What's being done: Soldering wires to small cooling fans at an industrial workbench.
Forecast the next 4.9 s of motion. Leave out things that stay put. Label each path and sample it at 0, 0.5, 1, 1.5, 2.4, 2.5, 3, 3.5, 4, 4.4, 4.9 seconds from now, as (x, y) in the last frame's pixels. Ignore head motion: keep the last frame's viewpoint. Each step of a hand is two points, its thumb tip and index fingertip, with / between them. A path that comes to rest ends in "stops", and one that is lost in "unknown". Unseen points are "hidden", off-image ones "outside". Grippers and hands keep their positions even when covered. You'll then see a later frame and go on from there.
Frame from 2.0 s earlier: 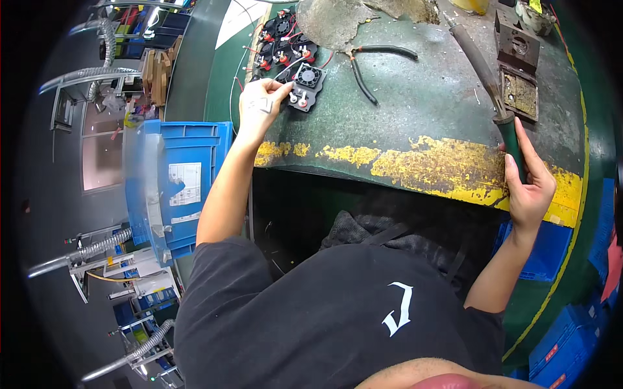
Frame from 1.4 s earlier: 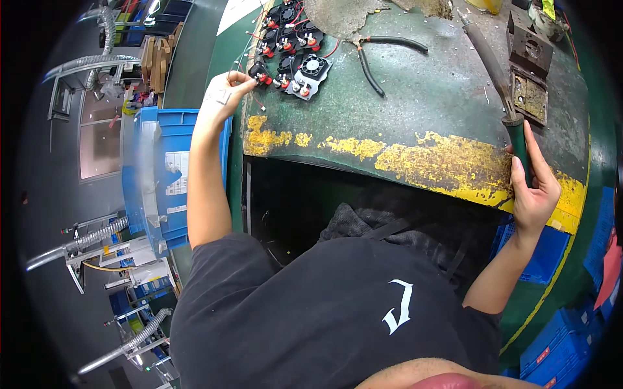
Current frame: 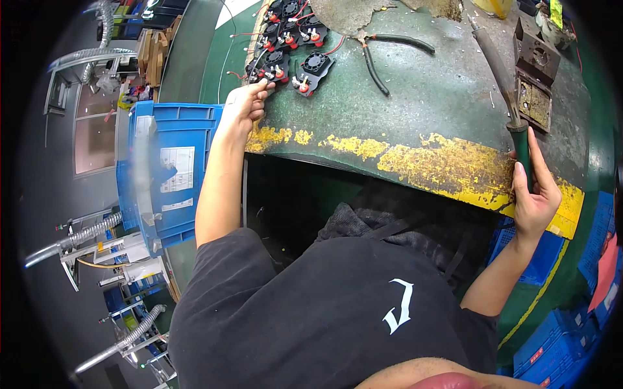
silver solder wire: (234, 97) (234, 97) (237, 100) (240, 114) (232, 131) (232, 131) (222, 104) (218, 97) (217, 92) (214, 90) (225, 113)
black fan plate with terminals: (312, 73) (312, 73) (312, 73) (316, 72) (306, 62) stops
left hand: (267, 78)/(272, 84) (265, 83)/(268, 92) (270, 87)/(274, 98) (294, 79)/(295, 96) (289, 77)/(297, 86) (290, 77)/(297, 85) (254, 83)/(259, 92) (245, 85)/(247, 90) (244, 84)/(246, 88) (248, 79)/(250, 85) (266, 89)/(264, 103)

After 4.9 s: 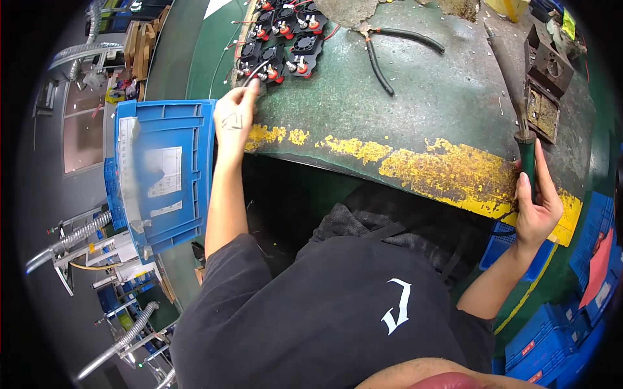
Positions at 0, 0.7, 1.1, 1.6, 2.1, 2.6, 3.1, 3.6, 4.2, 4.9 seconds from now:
green-handled soldering iron: (520, 115) (520, 114) (521, 116) (520, 115) (521, 116) (528, 112) (524, 97) (522, 98) (525, 94) (527, 100)
silver solder wire: (212, 109) (213, 109) (214, 105) (216, 118) (217, 117) (221, 145) (228, 167) stops
left hand: (257, 83)/(254, 98) (258, 81)/(262, 83) (256, 71)/(262, 75) (262, 71)/(270, 75) (266, 66)/(273, 74) (263, 104)/(273, 122) (275, 148)/(266, 158) (200, 164)/(197, 161) (118, 146)/(114, 144) (97, 159)/(101, 160)
right hand: (521, 175)/(535, 144) (522, 174)/(536, 142) (523, 175)/(538, 143) (522, 174)/(537, 142) (523, 176)/(539, 145) (529, 172)/(544, 142) (530, 154)/(540, 127) (525, 146)/(536, 118) (530, 150)/(542, 123) (530, 158)/(543, 131)

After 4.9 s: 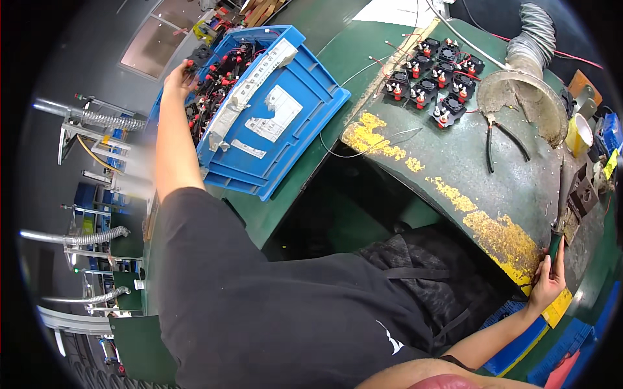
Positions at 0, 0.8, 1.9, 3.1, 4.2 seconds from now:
green-handled soldering iron: (561, 214) (558, 221) (559, 231) hidden (560, 231)
black fan plate with terminals and red lead: (198, 60) (496, 160) (478, 165) stops
left hand: (187, 59)/(189, 64) (466, 168)/(482, 158) (461, 187)/(459, 148) (470, 176)/(469, 151) (475, 174)/(470, 154)
right hand: (547, 256)/(563, 239) (543, 260)/(559, 242) (545, 269)/(561, 252) unknown

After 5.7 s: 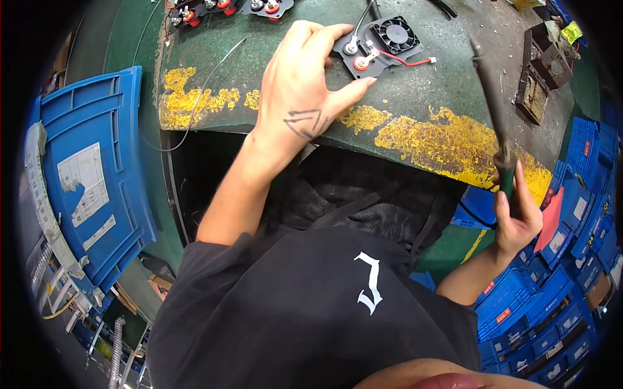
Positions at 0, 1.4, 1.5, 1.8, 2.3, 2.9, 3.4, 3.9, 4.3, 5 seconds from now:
green-handled soldering iron: (500, 136) (463, 154) (461, 152) (450, 147) (449, 147) (451, 147) (452, 149) (450, 151) (446, 151) (443, 151)
left hand: (362, 82)/(349, 31) (364, 77)/(347, 20) (362, 76)/(349, 20) (358, 75)/(348, 22) (361, 84)/(344, 28) (362, 82)/(355, 23) (364, 72)/(357, 14) (354, 85)/(355, 23) (359, 83)/(360, 27) (360, 83)/(362, 25)
right hand: (502, 188)/(520, 160) (479, 216)/(491, 178) (475, 214)/(486, 175) (468, 210)/(478, 171) (469, 208)/(477, 171) (473, 209)/(479, 170) (474, 212)/(480, 173) (472, 216)/(479, 178) (468, 212)/(474, 172) (466, 211)/(473, 170)

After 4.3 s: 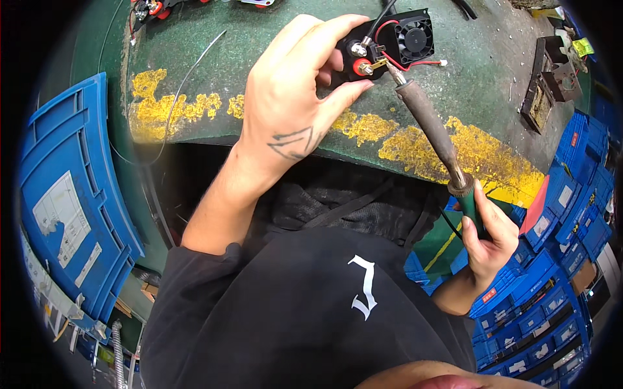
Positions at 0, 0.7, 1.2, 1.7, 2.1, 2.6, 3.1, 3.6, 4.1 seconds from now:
green-handled soldering iron: (447, 156) (444, 156) (456, 157) (468, 167) (484, 170) (494, 160) (522, 175) (515, 157) (503, 171)
black fan plate with terminals and red lead: (386, 47) (387, 47) (389, 53) (383, 51) (357, 68) (367, 76) (371, 53) (397, 66) (402, 43)
left hand: (363, 85)/(372, 23) (364, 86)/(375, 20) (364, 87)/(366, 21) (334, 50)/(340, 8) outside (331, 86)/(360, 22) (338, 38)/outside (414, 15)/(440, 61) (409, 64)/(416, 26)
right hand: (465, 218)/(475, 181) (463, 217)/(474, 179) (461, 219)/(478, 185) (468, 226)/(490, 196) (470, 228)/(497, 194) (482, 222)/(500, 190) (506, 257)/(496, 243) (497, 205)/(525, 192) (494, 219)/(520, 206)

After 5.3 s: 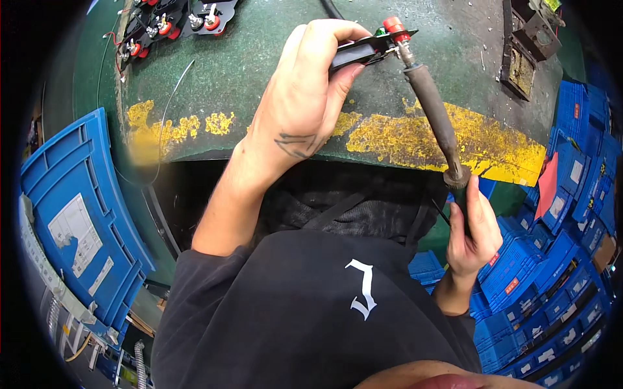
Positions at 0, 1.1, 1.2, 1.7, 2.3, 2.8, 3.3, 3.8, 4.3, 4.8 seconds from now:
green-handled soldering iron: (446, 144) (445, 149) (440, 147) (487, 142) (491, 130) (540, 119) (556, 88) (541, 76) stops
black fan plate with terminals and red lead: (370, 49) (373, 50) (370, 52) (345, 39) (344, 48) (337, 52) (333, 52) (326, 45) (294, 20) (294, 30)
black-handled pliers: (331, 8) (331, 8) (331, 8) (331, 8) (331, 8) (331, 8) (331, 8) (331, 8) (331, 8) outside
left hand: (352, 63)/(358, 32) (354, 65)/(365, 35) (351, 64)/(360, 34) (336, 44)/(333, 10) (337, 59)/(332, 24) (329, 63)/(321, 25) (326, 61)/(318, 24) (308, 52)/(304, 20) (263, 47)/outside (271, 47)/(277, 7)
right hand: (456, 201)/(469, 177) (453, 200)/(465, 174) (452, 201)/(464, 175) (473, 199)/(498, 171) (482, 183)/(512, 155) (515, 161)/(535, 142) (551, 144)/(544, 107) (553, 131)/(554, 105) (379, 26)/outside (429, 50)/outside

